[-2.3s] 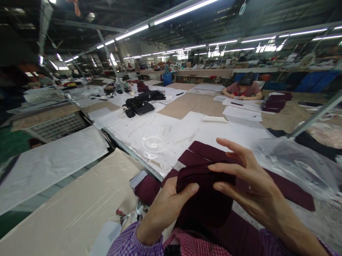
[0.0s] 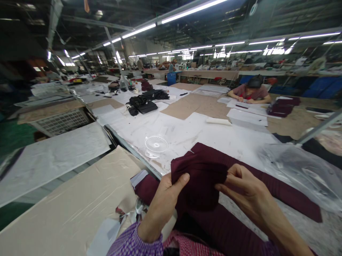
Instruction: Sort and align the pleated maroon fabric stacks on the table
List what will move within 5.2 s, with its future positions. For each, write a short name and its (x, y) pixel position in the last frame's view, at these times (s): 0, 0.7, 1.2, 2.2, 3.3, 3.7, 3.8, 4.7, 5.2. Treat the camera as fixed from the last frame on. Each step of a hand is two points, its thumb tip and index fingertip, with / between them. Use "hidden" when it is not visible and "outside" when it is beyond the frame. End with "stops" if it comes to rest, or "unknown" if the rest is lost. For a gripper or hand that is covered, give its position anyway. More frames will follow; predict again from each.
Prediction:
maroon fabric stack: (200, 183) (203, 180) (199, 181) (199, 183) (197, 192) (195, 190) stops
left hand: (191, 173)/(194, 166) (191, 168)/(194, 163) (190, 170)/(190, 161) (188, 174)/(190, 164) (176, 167)/(189, 162) (174, 166)/(188, 162) (179, 170)/(187, 162) (191, 182)/(192, 166) (185, 176)/(187, 167)

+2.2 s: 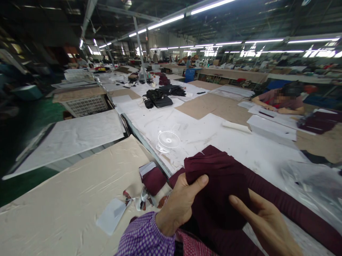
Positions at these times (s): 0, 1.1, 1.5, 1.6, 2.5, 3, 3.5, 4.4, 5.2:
maroon fabric stack: (219, 188) (215, 197) (214, 195) (214, 194) (213, 195) (211, 194) (207, 192) (206, 191) (206, 187)
left hand: (211, 177)/(213, 167) (195, 166)/(209, 164) (193, 166)/(208, 164) (200, 171)/(208, 164) (212, 185)/(213, 169) (205, 178)/(207, 170) (199, 177)/(202, 171) (205, 185)/(207, 171) (202, 176)/(199, 161)
right hand: (227, 195)/(222, 182) (226, 180)/(222, 175) (225, 177)/(221, 171) (224, 176)/(221, 170) (225, 174)/(229, 182) (229, 176)/(229, 171) (227, 185)/(225, 184) (221, 187)/(221, 177) (220, 186)/(212, 175)

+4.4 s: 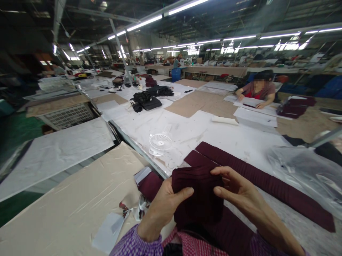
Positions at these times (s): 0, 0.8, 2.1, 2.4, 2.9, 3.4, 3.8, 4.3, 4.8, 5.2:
maroon fabric stack: (198, 194) (199, 189) (199, 198) (200, 196) (201, 195) (198, 194) (200, 199) (196, 194) (198, 193) (192, 185)
left hand: (197, 188)/(198, 172) (192, 179)/(190, 163) (195, 185)/(196, 172) (194, 184)/(195, 170) (171, 166)/(190, 161) (173, 175)/(188, 166) (194, 187)/(195, 171) (190, 185)/(193, 172) (191, 185)/(195, 174) (187, 177)/(186, 171)
right hand: (213, 187)/(212, 176) (212, 186)/(204, 175) (218, 190)/(215, 173) (218, 191)/(211, 174) (213, 185)/(208, 172) (209, 182)/(205, 167) (210, 186)/(210, 172) (213, 185)/(211, 181) (215, 182)/(210, 182) (206, 191)/(204, 189)

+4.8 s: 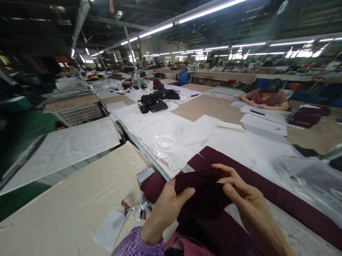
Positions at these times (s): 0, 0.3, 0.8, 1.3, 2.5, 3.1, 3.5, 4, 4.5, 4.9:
maroon fabric stack: (203, 194) (197, 187) (196, 200) (270, 234) (260, 210) (260, 210) (257, 205) (258, 206) (258, 205) (259, 208)
small bunch of maroon fabric pieces: hidden hidden hidden (191, 190) (186, 180) stops
left hand: (196, 186)/(200, 176) (192, 177)/(191, 172) (178, 170)/(188, 169) (191, 173)/(191, 174) (191, 182)/(189, 181) stops
right hand: (220, 184)/(215, 185) (211, 193)/(209, 192) (205, 208)/(198, 202) (269, 227)/(268, 230) (250, 193)/(252, 194) (250, 193)/(252, 193) (249, 190)/(249, 184) (245, 189)/(245, 187) (249, 192)/(248, 187) (257, 197)/(259, 197)

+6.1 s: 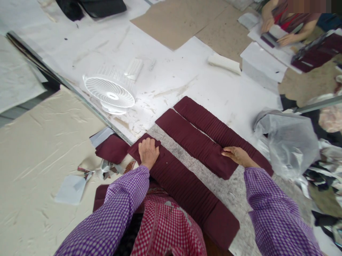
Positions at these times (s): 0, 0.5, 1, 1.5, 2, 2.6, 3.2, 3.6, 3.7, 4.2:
right hand: (222, 153)/(223, 153) (221, 152)/(223, 148) (218, 149)/(217, 147) (217, 149)/(217, 148) (217, 150)/(218, 149) (217, 150)/(216, 149) (216, 150)/(216, 150) (216, 152)/(210, 149) (215, 152)/(211, 150) (217, 153)/(214, 153)

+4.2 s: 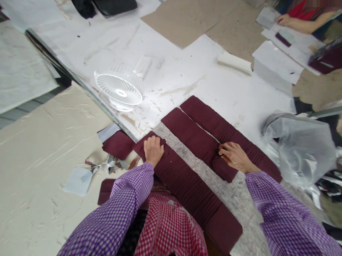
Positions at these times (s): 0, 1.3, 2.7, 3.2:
right hand: (222, 155)/(219, 155) (234, 160)/(237, 158) (232, 161)/(234, 160) (229, 156)/(226, 150)

